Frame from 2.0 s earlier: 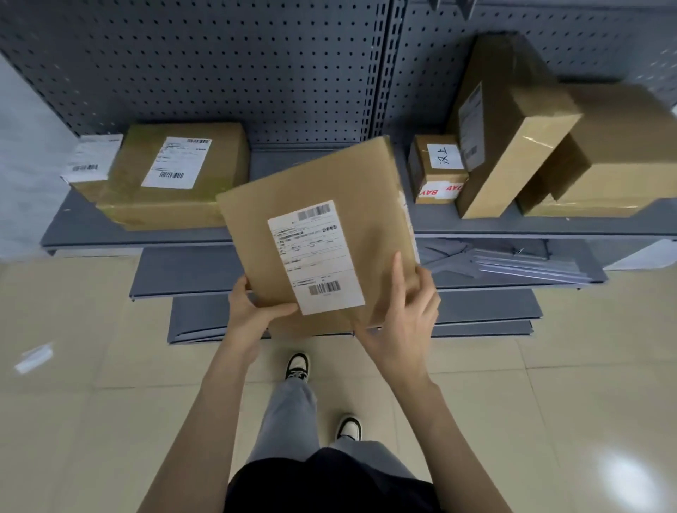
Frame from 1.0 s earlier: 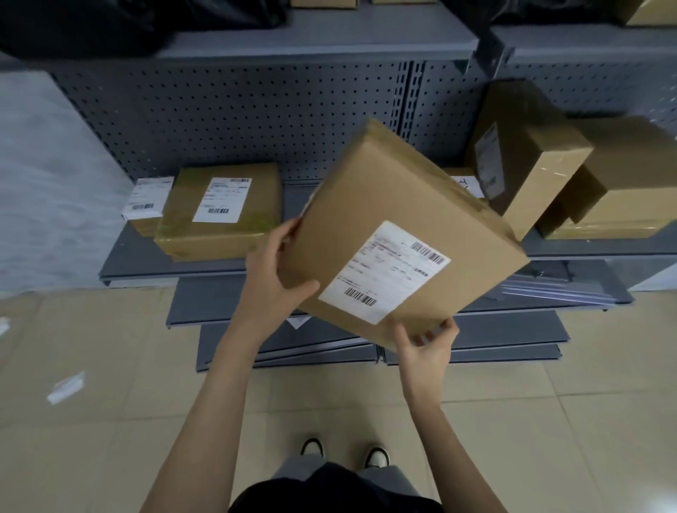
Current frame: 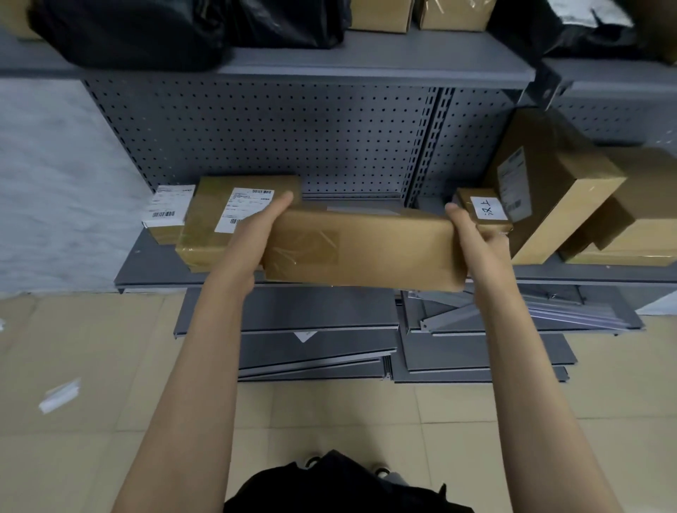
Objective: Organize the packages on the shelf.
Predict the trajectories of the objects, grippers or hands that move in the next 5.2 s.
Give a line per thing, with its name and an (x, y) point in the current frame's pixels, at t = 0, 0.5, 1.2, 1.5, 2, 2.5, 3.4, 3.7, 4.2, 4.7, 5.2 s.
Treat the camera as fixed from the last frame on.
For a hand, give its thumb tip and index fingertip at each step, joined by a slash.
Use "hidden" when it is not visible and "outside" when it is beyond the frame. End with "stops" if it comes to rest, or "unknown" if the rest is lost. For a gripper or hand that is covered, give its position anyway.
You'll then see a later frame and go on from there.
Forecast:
square cardboard box with shipping label and red side sticker: (365, 246) (365, 222) (369, 234) (368, 245) (356, 231) (356, 226) (344, 225) stops
small cardboard box with red-lettered tape: (482, 209) (482, 209) (482, 209) (482, 209) (482, 209) (482, 209) (474, 218) (460, 216) (466, 195) (465, 184) (460, 198)
left hand: (296, 192)/(298, 212) (287, 165)/(284, 188) (328, 213)/(308, 205) (335, 254)/(316, 223) (322, 263)/(316, 237) (361, 251)/(342, 218) (487, 251)/(461, 221) (474, 238)/(443, 208) (477, 202)/(476, 191) (458, 177)/(442, 179) (430, 206)/(438, 188)
right hand: (448, 203)/(443, 228) (439, 161)/(445, 203) (399, 216)/(441, 198) (396, 265)/(427, 238) (393, 268)/(403, 242) (457, 242)/(481, 221) (475, 242)/(480, 227) (473, 220)/(475, 215) (489, 212)/(464, 217) (480, 197)/(482, 175) (481, 207)/(489, 172)

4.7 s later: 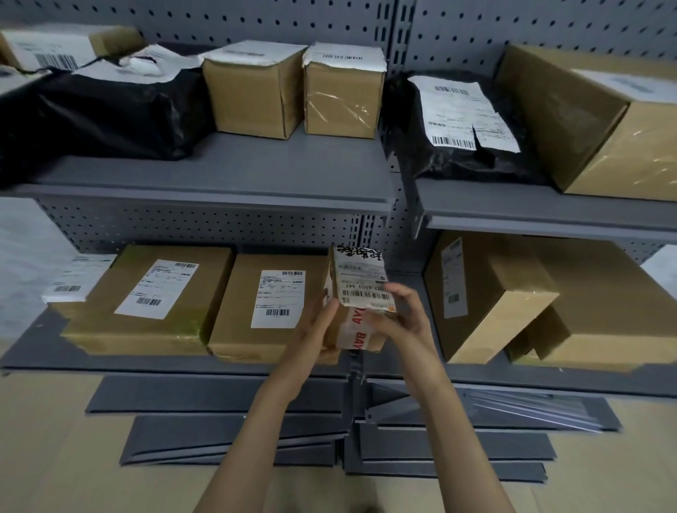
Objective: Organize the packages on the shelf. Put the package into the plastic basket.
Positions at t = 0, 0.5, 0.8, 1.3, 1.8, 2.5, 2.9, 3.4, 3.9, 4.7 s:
small cardboard box with red-lettered tape: (358, 296) (361, 306) (343, 299) (405, 303) (495, 406) hidden hidden hidden hidden hidden
left hand: (338, 294)/(339, 284) (316, 320)/(334, 294) (319, 302)/(307, 287) (369, 269)/(350, 277) (469, 358)/(482, 344) unknown
right hand: (363, 319)/(376, 288) (386, 318)/(395, 278) (361, 329)/(389, 304) (431, 318)/(452, 292) (567, 491)/(533, 465) unknown

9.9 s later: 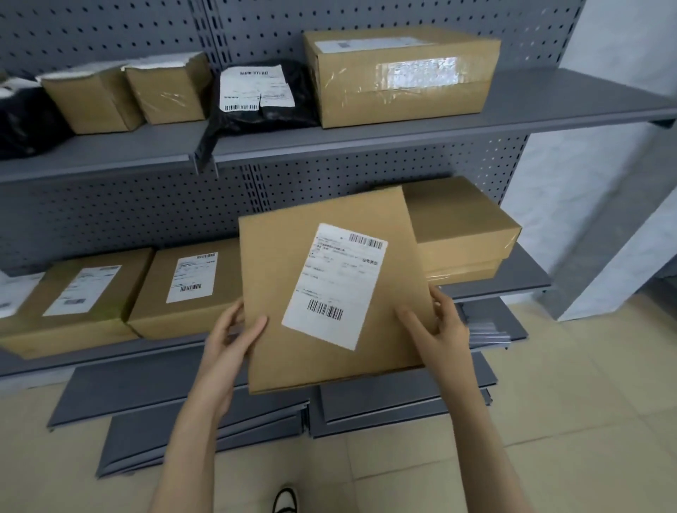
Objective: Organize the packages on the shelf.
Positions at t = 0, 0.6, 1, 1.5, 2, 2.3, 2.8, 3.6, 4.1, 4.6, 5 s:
square cardboard box with slanted shipping label: (336, 288) (362, 296) (361, 292) (335, 330) (317, 282) (310, 261) stops
flat cardboard box with shipping label and handwritten sticker: (460, 222) (460, 222) (460, 222) (460, 222) (460, 222) (460, 222) (451, 230) (425, 225) (428, 229) (456, 227) (474, 267)
left hand: (264, 315)/(249, 292) (402, 311)/(376, 235) (312, 308)/(291, 256) (289, 359)/(271, 327) (281, 298)/(263, 279) (285, 275)/(264, 256) (364, 234)/(356, 221) (416, 266)/(405, 272) (425, 256)/(441, 267) (425, 271)/(408, 268) (455, 305)/(419, 301)
right hand: (398, 307)/(421, 283) (411, 345)/(390, 353) (415, 329)/(422, 319) (383, 338)/(397, 315) (350, 284)/(368, 278) (341, 263)/(364, 247) (372, 243)/(384, 211) (434, 319)/(431, 258) (452, 307)/(455, 245) (512, 272)/(547, 209) (565, 282)/(559, 270)

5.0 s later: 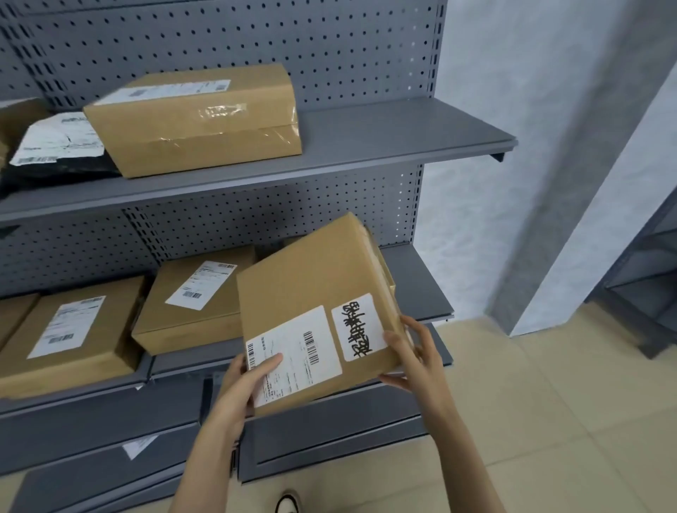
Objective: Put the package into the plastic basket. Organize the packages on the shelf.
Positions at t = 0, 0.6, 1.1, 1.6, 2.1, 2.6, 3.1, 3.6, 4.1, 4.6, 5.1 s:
flat cardboard box with shipping label and handwritten sticker: (319, 312) (343, 302) (410, 301) outside hidden hidden hidden hidden hidden hidden hidden
left hand: (286, 358)/(273, 349) (292, 337)/(270, 298) (352, 330)/(338, 283) outside unknown
right hand: (382, 332)/(393, 315) (409, 344)/(409, 322) (452, 380)/(474, 345) outside unknown

